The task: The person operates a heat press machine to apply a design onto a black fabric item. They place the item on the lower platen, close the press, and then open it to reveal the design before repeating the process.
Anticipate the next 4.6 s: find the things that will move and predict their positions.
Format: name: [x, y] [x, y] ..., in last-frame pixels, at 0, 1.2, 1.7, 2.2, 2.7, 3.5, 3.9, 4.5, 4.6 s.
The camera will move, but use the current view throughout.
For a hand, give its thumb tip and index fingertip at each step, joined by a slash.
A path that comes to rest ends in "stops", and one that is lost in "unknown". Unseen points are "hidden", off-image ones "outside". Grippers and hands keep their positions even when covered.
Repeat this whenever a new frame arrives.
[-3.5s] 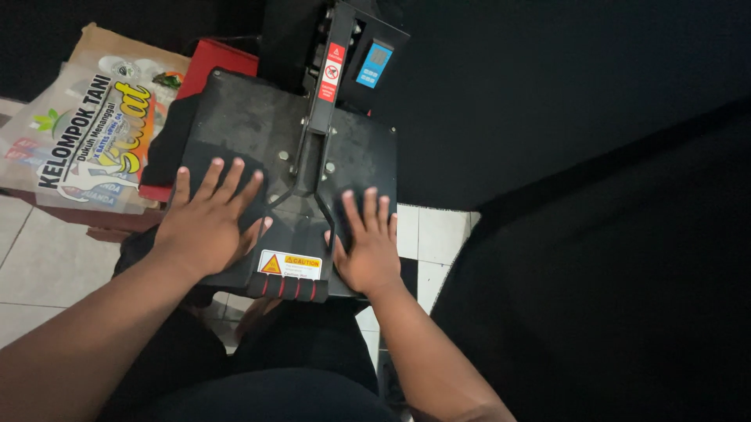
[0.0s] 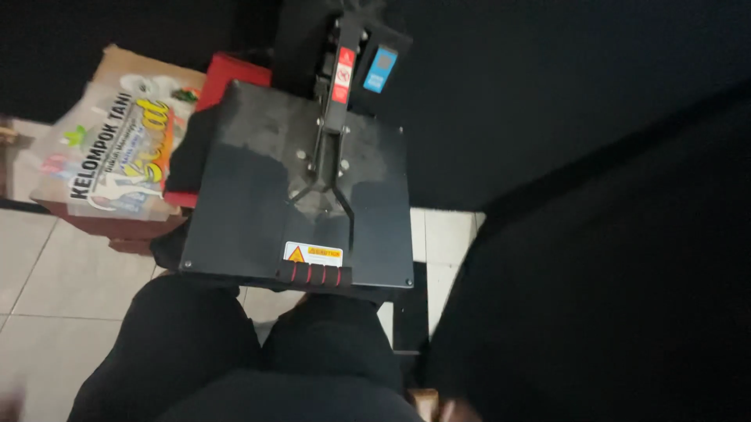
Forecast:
left hand: [107, 288]/[86, 253] [278, 231]/[284, 180] [280, 232]/[285, 178] [276, 232]/[282, 175] [286, 231]/[284, 178] [281, 228]/[283, 178] [287, 233]/[281, 189] [273, 217]/[256, 177] [263, 228]/[244, 185]
right hand: [475, 361]/[479, 337] [350, 228]/[358, 196] [351, 231]/[363, 193] [352, 230]/[365, 190] [352, 231]/[360, 195] [351, 232]/[359, 195] [354, 233]/[358, 203] [366, 226]/[377, 198] [371, 239]/[384, 210]

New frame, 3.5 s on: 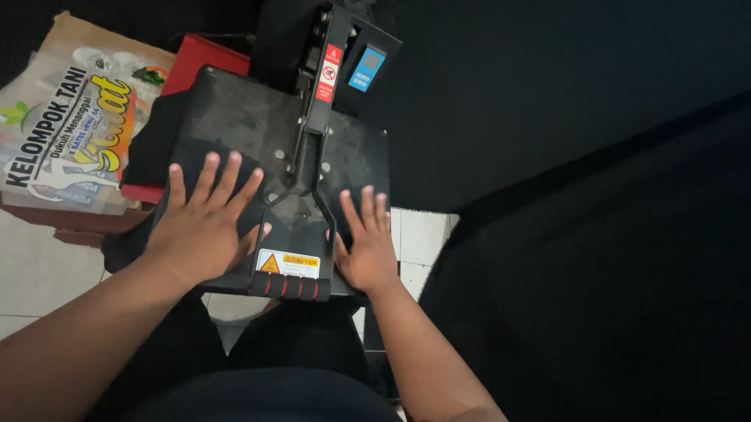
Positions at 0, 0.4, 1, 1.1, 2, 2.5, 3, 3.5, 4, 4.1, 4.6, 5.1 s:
heat press upper platen with handle: [279, 182] [279, 182] [279, 182] [279, 182] [279, 182] [279, 182] [273, 190] [269, 192] [275, 191] [277, 194] [287, 187] [324, 140]
left hand: [257, 227]/[261, 173] [263, 233]/[258, 184] [248, 215]/[230, 169] [236, 227]/[215, 177] [243, 241]/[232, 195] [241, 237]/[232, 192] [243, 224]/[233, 180] [241, 223]/[231, 178] [201, 245]/[219, 216] [174, 259]/[198, 239] [159, 240]/[183, 236] [150, 107]/[189, 110]
right hand: [333, 234]/[343, 195] [336, 236]/[341, 203] [349, 228]/[361, 198] [353, 242]/[368, 211] [331, 250]/[350, 216] [335, 254]/[345, 222] [289, 292]/[289, 277] [349, 299]/[342, 268] [395, 293]/[385, 292] [399, 293]/[389, 292] [417, 279]/[401, 268] [495, 201]/[462, 193]

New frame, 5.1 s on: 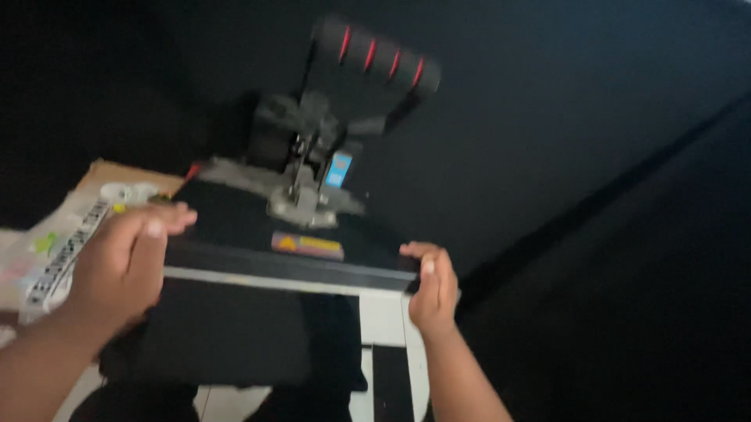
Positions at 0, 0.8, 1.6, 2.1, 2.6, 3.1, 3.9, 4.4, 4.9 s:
heat press upper platen with handle: [293, 232] [284, 226] [278, 220] stops
black fabric with Senam sehat design: [241, 334] [241, 334] [241, 334] [241, 334] [241, 334] [241, 334] [252, 315] [247, 312] [254, 315]
left hand: [155, 224]/[184, 223] [123, 239]/[127, 208] [218, 328]/[216, 293] [219, 327]/[212, 290] [218, 326]/[210, 288] [211, 358]/[215, 314] [146, 272]/[143, 277] [123, 287]/[114, 281] [180, 322]/[159, 292]
right hand: [434, 264]/[410, 261] [433, 274]/[438, 259] [318, 327]/[321, 302] [321, 326]/[324, 302] [321, 326]/[327, 300] [318, 357]/[316, 328] [380, 302]/[364, 307] [387, 315]/[382, 314] [349, 331]/[367, 308]

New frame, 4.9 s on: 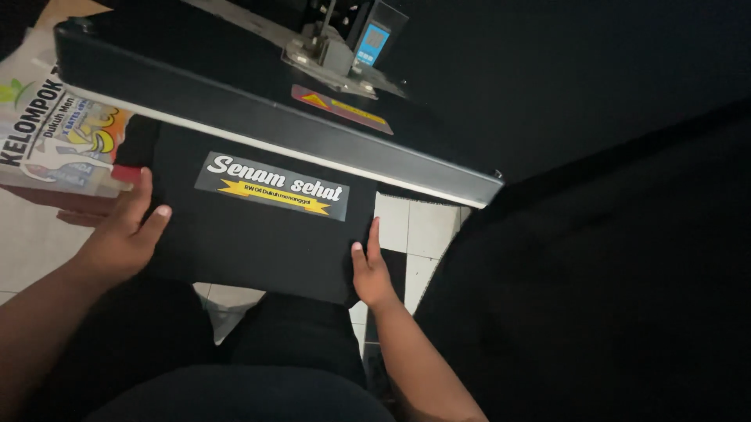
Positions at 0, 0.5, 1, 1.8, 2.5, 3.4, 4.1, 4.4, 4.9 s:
heat press upper platen with handle: [282, 102] [282, 102] [289, 112] [265, 170] [271, 166] stops
black fabric with Senam sehat design: [252, 220] [140, 115] stops
left hand: [170, 211]/[144, 172] [218, 254]/[216, 210] [39, 87]/[14, 142] [101, 203]/[80, 197] [146, 216]/[115, 238] [243, 196]/[230, 142] [249, 194]/[234, 134] [253, 197]/[245, 146] [250, 201]/[234, 137]
right hand: [357, 243]/[378, 220] [322, 269]/[336, 233] [474, 209]/[457, 202] [419, 242]/[425, 261] [382, 272]/[390, 279] [326, 216]/[340, 179] [323, 213]/[348, 170] [317, 214]/[334, 178] [324, 216]/[352, 171]

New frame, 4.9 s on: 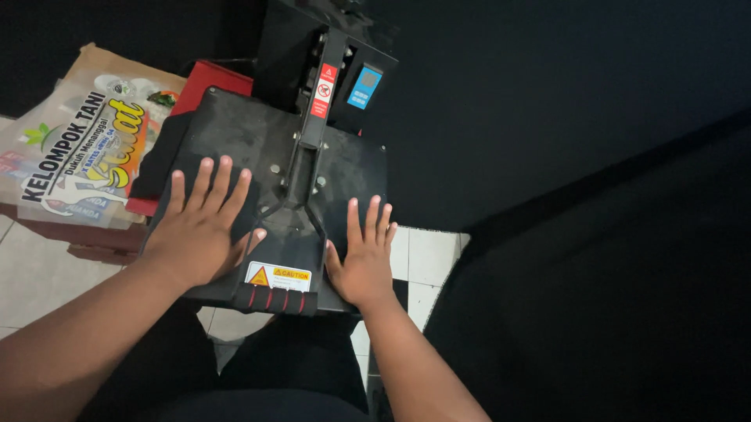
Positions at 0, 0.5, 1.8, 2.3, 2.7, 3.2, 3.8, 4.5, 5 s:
left hand: [259, 231]/[245, 173] [263, 233]/[257, 189] [259, 227]/[248, 174] [263, 234]/[257, 190] [260, 229]/[251, 176] [258, 235]/[257, 188] [258, 232]/[256, 188] [259, 232]/[254, 183] [256, 229]/[249, 175]
right hand: [329, 244]/[354, 201] [322, 244]/[334, 212] [330, 242]/[351, 199] [322, 244]/[333, 211] [330, 241]/[349, 201] [324, 243]/[335, 209] [323, 242]/[333, 209] [329, 243]/[340, 207] [332, 242]/[353, 199]

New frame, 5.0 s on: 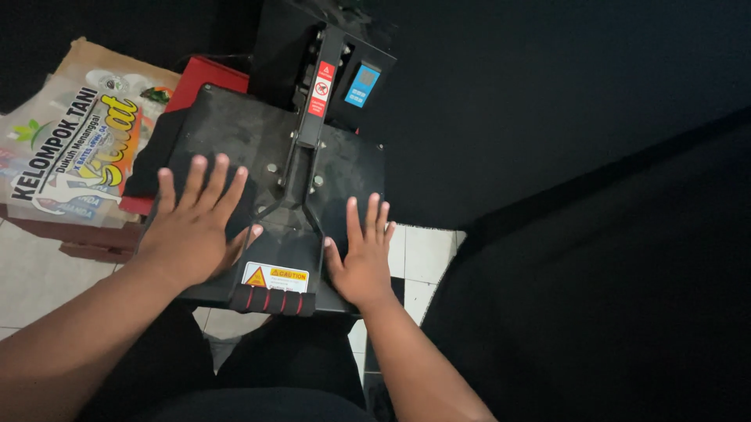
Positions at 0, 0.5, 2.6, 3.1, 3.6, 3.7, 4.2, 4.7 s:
right hand: [329, 241]/[350, 198] [324, 241]/[332, 207] outside outside/[382, 411] [389, 368]/[397, 344] [373, 327]/[381, 297] [322, 243]/[336, 209] [320, 241]/[334, 203]

